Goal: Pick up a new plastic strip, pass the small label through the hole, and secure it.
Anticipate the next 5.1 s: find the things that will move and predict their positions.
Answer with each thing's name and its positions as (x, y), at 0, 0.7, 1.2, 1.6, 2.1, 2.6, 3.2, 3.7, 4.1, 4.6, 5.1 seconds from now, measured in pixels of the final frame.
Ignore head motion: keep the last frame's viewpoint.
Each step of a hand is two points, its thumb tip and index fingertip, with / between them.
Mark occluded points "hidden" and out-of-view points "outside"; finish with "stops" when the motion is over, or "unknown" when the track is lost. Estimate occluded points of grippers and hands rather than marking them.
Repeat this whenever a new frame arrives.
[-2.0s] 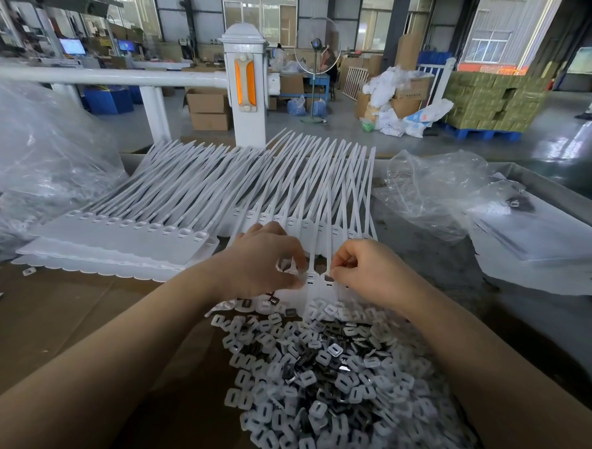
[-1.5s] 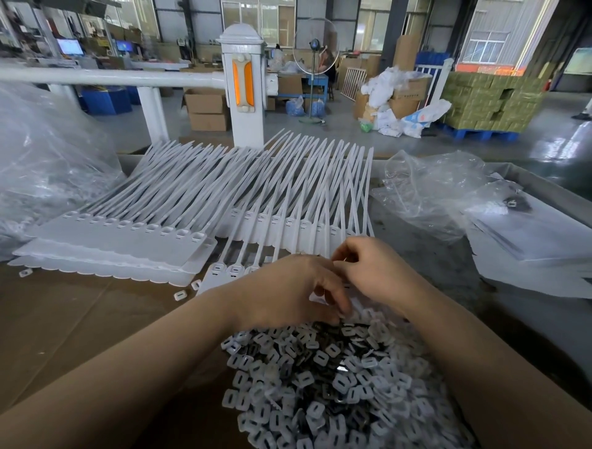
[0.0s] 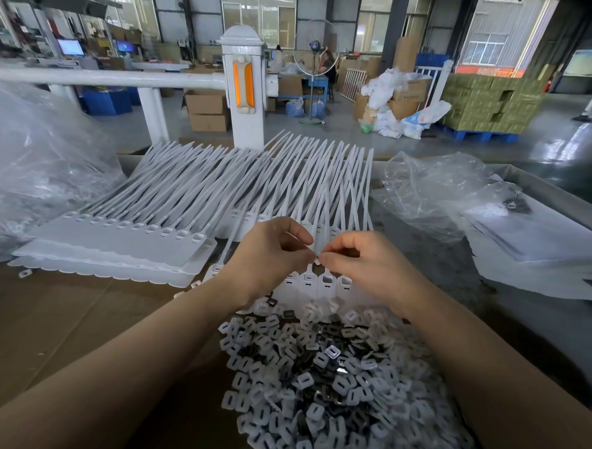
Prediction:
small white plastic insert: (316, 260) (324, 279) (325, 277) (326, 278) hidden hidden hidden hidden hidden hidden hidden
left hand: (313, 256)/(309, 244) (313, 281)/(315, 279) (314, 282)/(317, 278) (315, 279)/(324, 273) (321, 282)/(337, 276) (319, 283)/(333, 276) (340, 337)/(351, 323) (338, 338)/(340, 333) (336, 305)/(335, 311) (311, 272)/(311, 277) (309, 273)/(308, 276)
right hand: (315, 255)/(316, 260) (319, 269)/(327, 276) (321, 269)/(329, 276) (324, 274)/(329, 273) (330, 257)/(329, 261) (330, 257)/(329, 262) (329, 254)/(329, 261) (331, 253)/(330, 259) (335, 249)/(332, 256) (308, 271)/(315, 272) (313, 276)/(317, 273)

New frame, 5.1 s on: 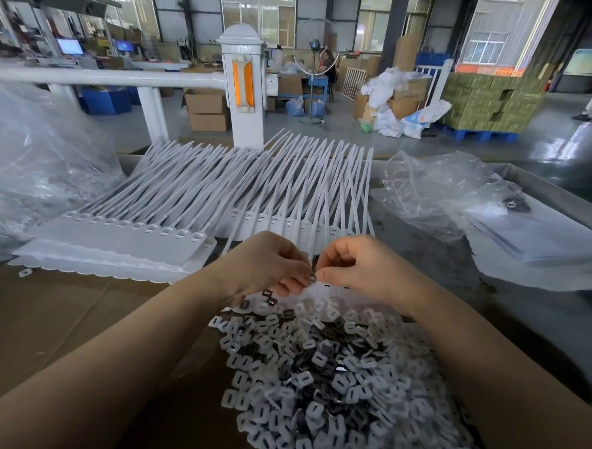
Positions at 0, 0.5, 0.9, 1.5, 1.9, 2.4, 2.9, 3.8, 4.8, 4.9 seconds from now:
small dark metal clip: (313, 278) (308, 299) stops
small dark metal clip: (314, 270) (316, 269) (313, 260) (315, 256) (329, 258) (336, 276) (335, 280) stops
small white plastic insert: hidden hidden hidden hidden hidden hidden hidden (300, 273) (321, 258) (320, 258)
left hand: (309, 272)/(308, 275) (310, 274)/(313, 264) (310, 262)/(309, 253) (312, 264)/(306, 242) (321, 289)/(325, 264) (309, 294)/(315, 264) (309, 293)/(317, 265) (303, 279)/(315, 272) (319, 256)/(319, 257) (318, 255)/(318, 256)
right hand: (313, 275)/(317, 272) (318, 270)/(317, 264) (314, 260)/(315, 263) (318, 247)/(318, 252) (330, 252)/(329, 262) (334, 270)/(336, 276) (335, 275)/(337, 280) (338, 269)/(334, 272) (323, 249)/(322, 256) (320, 248)/(321, 255)

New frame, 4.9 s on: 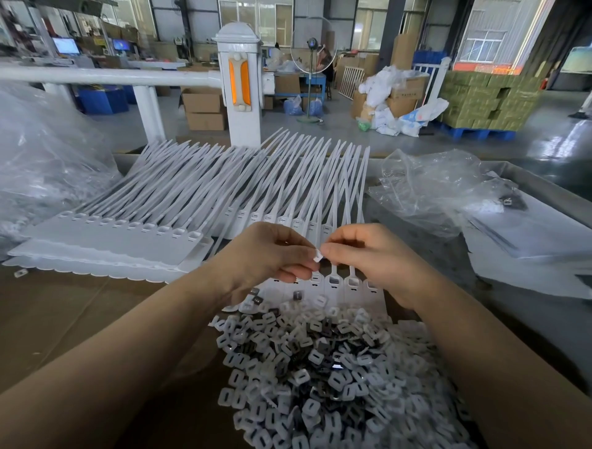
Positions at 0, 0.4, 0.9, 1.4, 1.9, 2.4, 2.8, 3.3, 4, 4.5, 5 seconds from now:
small white plastic insert: (318, 256) (329, 271) (335, 279) (334, 279) hidden hidden hidden (337, 280) stops
left hand: (316, 253)/(316, 254) (316, 273)/(318, 270) (314, 284)/(321, 281) (315, 283)/(321, 280) (319, 284)/(342, 270) (317, 277)/(351, 276) (319, 285)/(342, 278) (341, 343)/(345, 333) (316, 259)/(318, 271) (314, 258)/(318, 270) (319, 250)/(318, 262)
right hand: (318, 246)/(319, 253) (326, 264)/(329, 270) (333, 266)/(335, 274) (333, 269)/(332, 274) (337, 250)/(331, 256) (333, 249)/(331, 254) (332, 250)/(331, 256) (342, 239)/(339, 246) (329, 252)/(325, 246) (318, 258)/(315, 251) (320, 256)/(319, 259)

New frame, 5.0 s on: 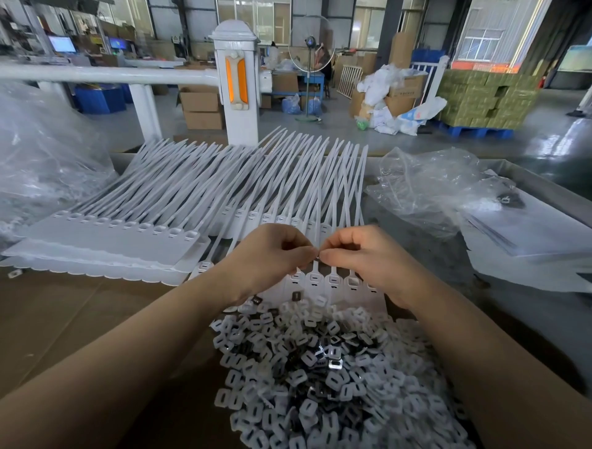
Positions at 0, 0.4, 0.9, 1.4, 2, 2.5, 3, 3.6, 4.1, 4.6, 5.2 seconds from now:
small dark metal clip: (317, 256) (332, 261) (353, 278) stops
small dark metal clip: hidden hidden hidden hidden hidden hidden hidden (319, 246) (326, 245) (328, 245) (334, 246)
left hand: (315, 249)/(315, 260) (328, 253)/(325, 265) (358, 270)/(348, 280) (358, 278)/(341, 281) (341, 281)/(352, 278) (329, 349)/(339, 335) (341, 282)/(342, 281) (318, 248)/(315, 239) (315, 249)/(320, 246) (321, 251)/(324, 256) (327, 246)/(328, 252)
right hand: (317, 254)/(316, 257) (346, 231)/(337, 230) (346, 227)/(339, 229) (346, 226)/(338, 229) (350, 228)/(341, 229) (349, 228)/(341, 229) (349, 226)/(342, 228) (319, 249)/(320, 245) (328, 233)/(325, 235) (328, 240)/(325, 244) (332, 245)/(331, 251)

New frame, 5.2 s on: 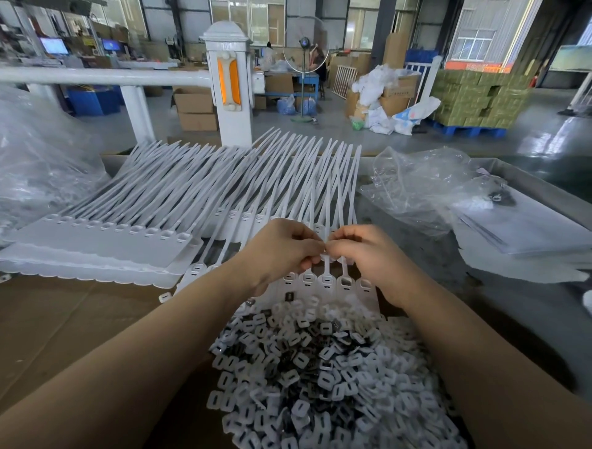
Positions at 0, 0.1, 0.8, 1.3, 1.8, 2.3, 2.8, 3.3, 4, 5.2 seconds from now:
small dark metal clip: (327, 246) (331, 247) hidden hidden hidden (366, 284) stops
small white plastic insert: hidden hidden hidden hidden hidden hidden hidden hidden (328, 277) (347, 278)
left hand: (320, 247)/(321, 253) (326, 248)/(325, 255) (365, 266)/(357, 282) (363, 275)/(360, 280) (368, 272)/(368, 275) (357, 275)/(368, 277) (347, 277)/(363, 276) (336, 320)/(342, 314) (325, 272)/(330, 272) (346, 265)/(346, 272)
right hand: (324, 245)/(324, 251) (331, 233)/(326, 239) (344, 224)/(339, 229) (343, 224)/(338, 229) (343, 224)/(338, 227) (345, 222)/(339, 226) stops

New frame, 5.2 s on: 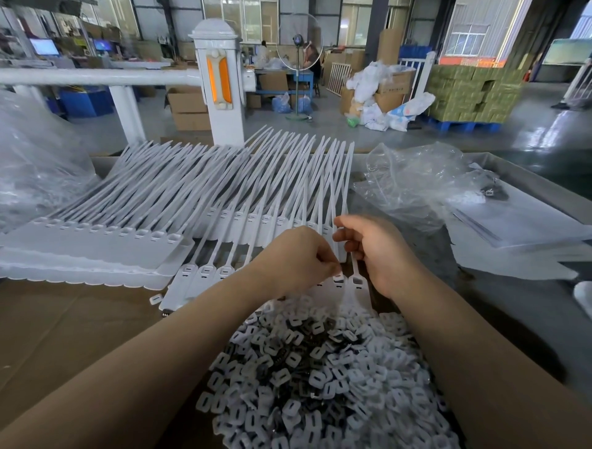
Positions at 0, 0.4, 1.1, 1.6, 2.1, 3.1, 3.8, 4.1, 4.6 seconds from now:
small white plastic insert: hidden hidden hidden hidden (351, 326) (327, 244) (338, 247) (359, 270) hidden
left hand: (338, 262)/(338, 269) (339, 262)/(344, 271) (344, 271)/(340, 274) (345, 270)/(331, 265) (352, 323)/(356, 315) (324, 249)/(321, 248) (333, 247)/(331, 247) (353, 263)/(352, 270) (355, 270)/(353, 274)

